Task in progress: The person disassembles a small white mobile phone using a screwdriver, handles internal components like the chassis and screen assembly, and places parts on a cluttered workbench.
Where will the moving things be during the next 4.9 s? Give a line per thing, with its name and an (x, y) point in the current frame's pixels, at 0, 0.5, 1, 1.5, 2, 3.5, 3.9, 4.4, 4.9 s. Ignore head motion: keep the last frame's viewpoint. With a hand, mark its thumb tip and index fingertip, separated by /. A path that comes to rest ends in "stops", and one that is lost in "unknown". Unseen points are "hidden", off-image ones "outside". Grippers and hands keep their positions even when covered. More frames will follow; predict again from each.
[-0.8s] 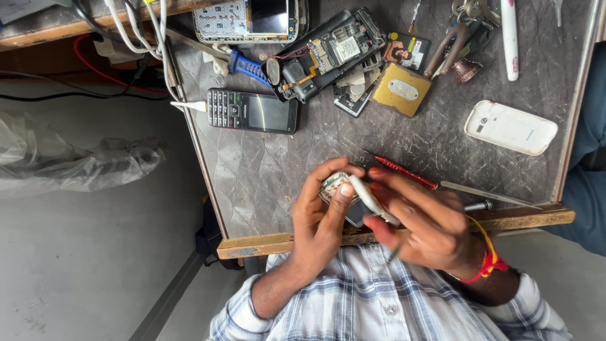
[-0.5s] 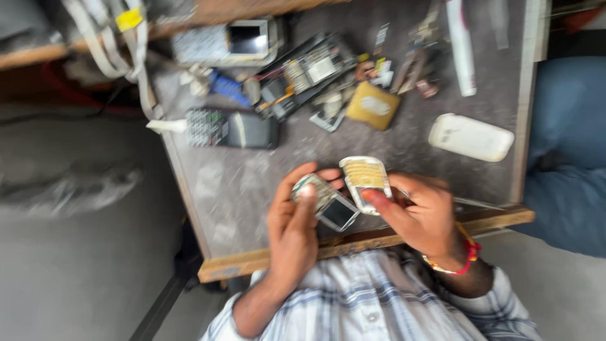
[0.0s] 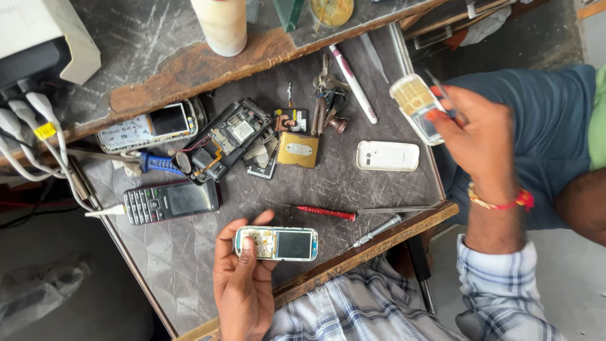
white phone chassis with screen: (276, 244) (305, 259) (292, 251) (279, 242) (279, 240) (270, 238) (274, 241) (273, 246) (277, 258)
white phone front cover with yellowed keypad: (420, 110) (396, 103) (388, 106) stops
metal tweezers: (442, 95) (423, 99) (371, 191) (358, 194) stops
left hand: (247, 242)/(245, 224) (298, 274)/(273, 237) (281, 248)/(283, 226) (255, 238)/(256, 215) (255, 234)/(256, 213) (241, 242)/(251, 218) (239, 246)/(246, 216) (227, 232)/(268, 208) (231, 243)/(270, 218)
right hand: (432, 112)/(435, 92) (412, 102)/(421, 93) (383, 194)/(366, 177) (387, 188)/(395, 163) (397, 178)/(410, 148) (282, 263)/(276, 225) (288, 266)/(281, 224) (376, 160)/(370, 143) unknown

